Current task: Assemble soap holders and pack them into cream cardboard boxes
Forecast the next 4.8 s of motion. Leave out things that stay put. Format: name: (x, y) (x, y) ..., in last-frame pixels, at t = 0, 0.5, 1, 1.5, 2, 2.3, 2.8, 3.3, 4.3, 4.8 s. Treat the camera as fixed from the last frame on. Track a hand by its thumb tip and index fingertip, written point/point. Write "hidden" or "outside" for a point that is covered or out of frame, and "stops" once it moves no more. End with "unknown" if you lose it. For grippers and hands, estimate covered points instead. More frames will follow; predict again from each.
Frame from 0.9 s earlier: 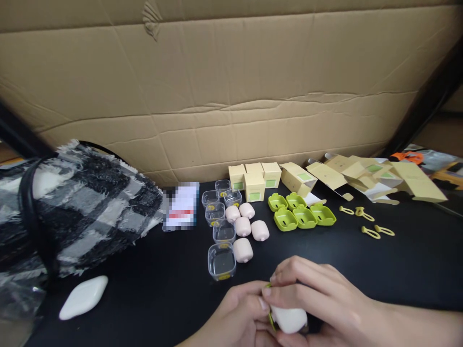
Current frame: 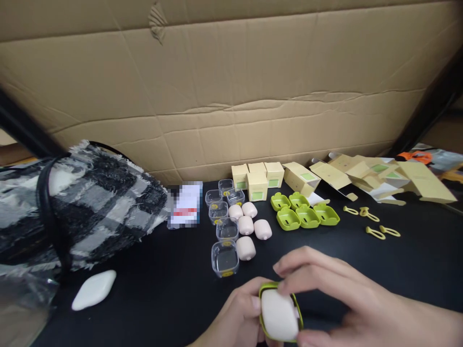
green soap holder lid: (280, 311) (268, 305) (270, 305) (270, 312) (341, 287) (336, 282) (297, 303) (284, 300) (285, 248) (287, 252)
pale pink soap roller: (279, 314) (269, 322) (271, 314) (271, 314) (294, 271) (291, 273) hidden hidden hidden hidden
clear soap holder base: (225, 258) (225, 258) (225, 258) (225, 258) (226, 262) (222, 280) (270, 306) (267, 301) (273, 259) (276, 258)
left hand: (261, 301)/(282, 300) (301, 345)/(284, 309) (307, 342)/(284, 300) outside/(283, 299) (243, 283)/(233, 265) (220, 301)/(220, 300) (289, 340)/(267, 277) (294, 340)/(264, 271) unknown
right hand: (297, 336)/(275, 291) (298, 341)/(281, 331) (291, 325)/(288, 326) (300, 333)/(281, 312) (323, 309)/(309, 258) (328, 297)/(302, 247) (305, 317)/(273, 277) (295, 314)/(268, 286) (291, 245)/(283, 228) (298, 169)/(301, 162)

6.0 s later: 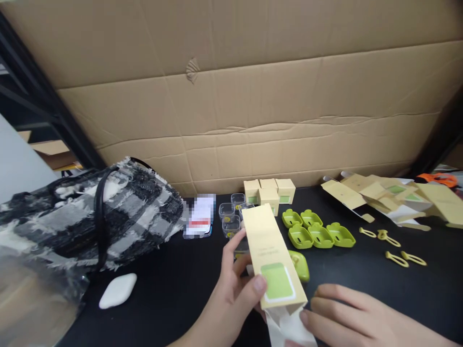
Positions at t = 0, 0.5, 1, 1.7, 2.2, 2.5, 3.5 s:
green soap holder lid: (300, 265) (300, 265) (300, 265) (300, 265) (295, 262) (301, 257) (303, 304)
cream cardboard box: (273, 260) (285, 267) (278, 268) (288, 282) (299, 318) (296, 317) (306, 309)
left hand: (261, 271)/(245, 231) (287, 330)/(262, 244) (271, 287)/(253, 243) (296, 340)/(266, 253) (268, 325)/(273, 304) (281, 330)/(283, 312) (291, 346)/(281, 290)
right hand: outside/(291, 334) (325, 343)/(304, 341) (320, 321)/(293, 324) (332, 336)/(310, 340) (304, 273)/(303, 265) (308, 270)/(312, 258) (316, 334)/(296, 305)

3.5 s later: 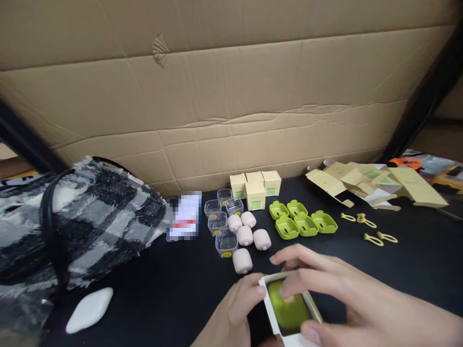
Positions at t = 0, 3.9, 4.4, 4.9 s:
cream cardboard box: (291, 310) (289, 182) stops
green soap holder lid: (324, 223) (287, 299) (280, 294) (284, 297)
yellow hanging loop: (348, 217) (302, 262) (299, 273) hidden
left hand: (279, 345)/(267, 291) (283, 316)/(279, 276) (283, 312)/(272, 271) (293, 319)/(281, 280)
right hand: (303, 330)/(283, 302) (290, 277)/(274, 262) (298, 278)/(289, 270) (294, 290)/(294, 306)

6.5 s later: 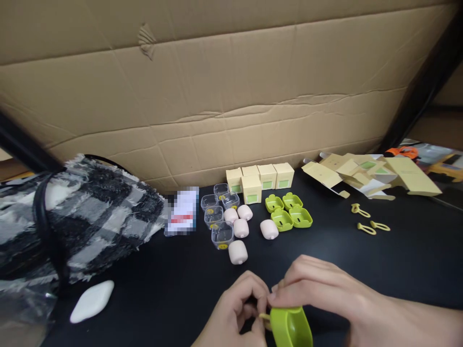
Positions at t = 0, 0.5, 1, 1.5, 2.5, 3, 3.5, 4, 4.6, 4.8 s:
green soap holder lid: (291, 327) (282, 308) (258, 310) (268, 299) (256, 292) (261, 301) (266, 319) (273, 333) (258, 296) (257, 302)
yellow hanging loop: (265, 317) (264, 310) (263, 303) (262, 296) hidden hidden hidden hidden hidden hidden
pale pink soap roller: (269, 229) (269, 229) (269, 229) (281, 242) (266, 295) (266, 295) (272, 313) (282, 329) (259, 316) (259, 322)
left hand: (276, 324)/(261, 322) (272, 318)/(268, 277) (268, 297)/(269, 301) (263, 296)/(271, 287) (256, 277)/(273, 275) (255, 288)/(269, 273) (262, 301)/(271, 291) (270, 318)/(272, 309) (257, 290)/(272, 291) (271, 313)/(268, 303)
right hand: outside/(270, 310) (296, 324)/(264, 314) (269, 241)/(263, 216) (285, 257)/(269, 232) (276, 310)/(253, 283) (269, 311)/(246, 277) (270, 334)/(252, 301) (274, 328)/(261, 319) (279, 321)/(266, 312) (277, 317)/(267, 322)

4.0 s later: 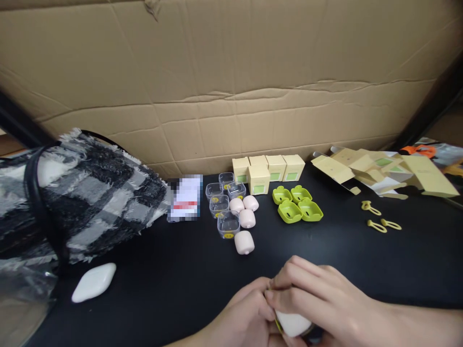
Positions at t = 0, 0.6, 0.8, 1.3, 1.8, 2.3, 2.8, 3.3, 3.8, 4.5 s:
green soap holder lid: (281, 323) (269, 288) (268, 293) (278, 299) (271, 289) (312, 232) (314, 226) (290, 273) (281, 285) (279, 237)
yellow hanging loop: hidden hidden hidden hidden hidden hidden (325, 227) (301, 267) (277, 278) (276, 235)
pale pink soap roller: (293, 321) (270, 308) (270, 314) (277, 306) (273, 289) (297, 228) (290, 228) (266, 273) hidden hidden
clear soap holder base: (228, 226) (228, 226) (228, 226) (228, 226) (228, 226) (226, 226) (210, 267) (268, 289) (268, 297) (273, 250)
pale pink soap roller: (245, 242) (245, 242) (245, 242) (245, 242) (245, 242) (245, 242) (245, 242) (245, 242) (245, 242) (237, 251)
left hand: (278, 309)/(279, 300) (269, 283)/(280, 283) (285, 306)/(276, 294) (299, 317)/(285, 299) (271, 273)/(282, 276) (233, 248)/(245, 228) (200, 283)/(208, 293) (276, 311)/(269, 266) (285, 315)/(272, 266) (234, 264)/(245, 245)
right hand: (284, 320)/(270, 310) (291, 314)/(279, 305) (291, 311)/(278, 314) (299, 310)/(299, 323) (294, 306)/(271, 266) (298, 250)/(295, 211) (300, 239)/(296, 206) (296, 290)/(287, 256) (287, 302)/(265, 270) (284, 251)/(267, 235)

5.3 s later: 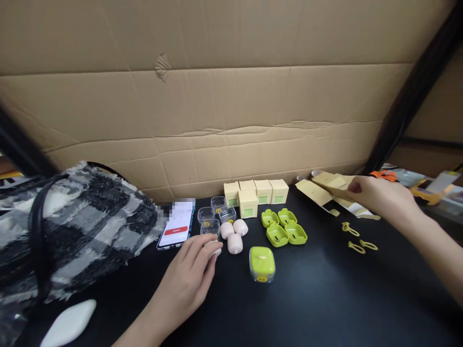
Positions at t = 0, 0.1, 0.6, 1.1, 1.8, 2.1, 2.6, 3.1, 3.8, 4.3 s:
green soap holder lid: (262, 260) (262, 260) (262, 260) (262, 260) (262, 260) (262, 260) (262, 260) (262, 261) (277, 297) (269, 300)
yellow hanging loop: (262, 256) (262, 256) hidden hidden hidden hidden hidden (262, 257) (286, 297) (270, 299)
clear soap holder base: (262, 276) (262, 276) hidden hidden hidden hidden hidden (260, 275) (255, 301) hidden
cream cardboard box: (336, 183) (337, 183) (226, 245) (243, 270) (247, 282) (250, 285) (250, 292) (262, 317) (263, 321) (269, 308)
left hand: (211, 256)/(223, 246) (214, 261)/(228, 255) (221, 336)/(247, 261) (236, 281)/(247, 259) (245, 293)/(254, 267) (244, 300)/(254, 271) (258, 330)/(260, 275) outside/(246, 287) (262, 344)/(246, 282) (262, 346)/(245, 280)
right hand: (338, 185)/(355, 195) (343, 177)/(355, 187) (304, 327)/(274, 327) outside outside (288, 323)/(267, 338) (291, 328)/(276, 335) (267, 275)/(264, 258) (285, 332)/(274, 283) (284, 328)/(263, 297)

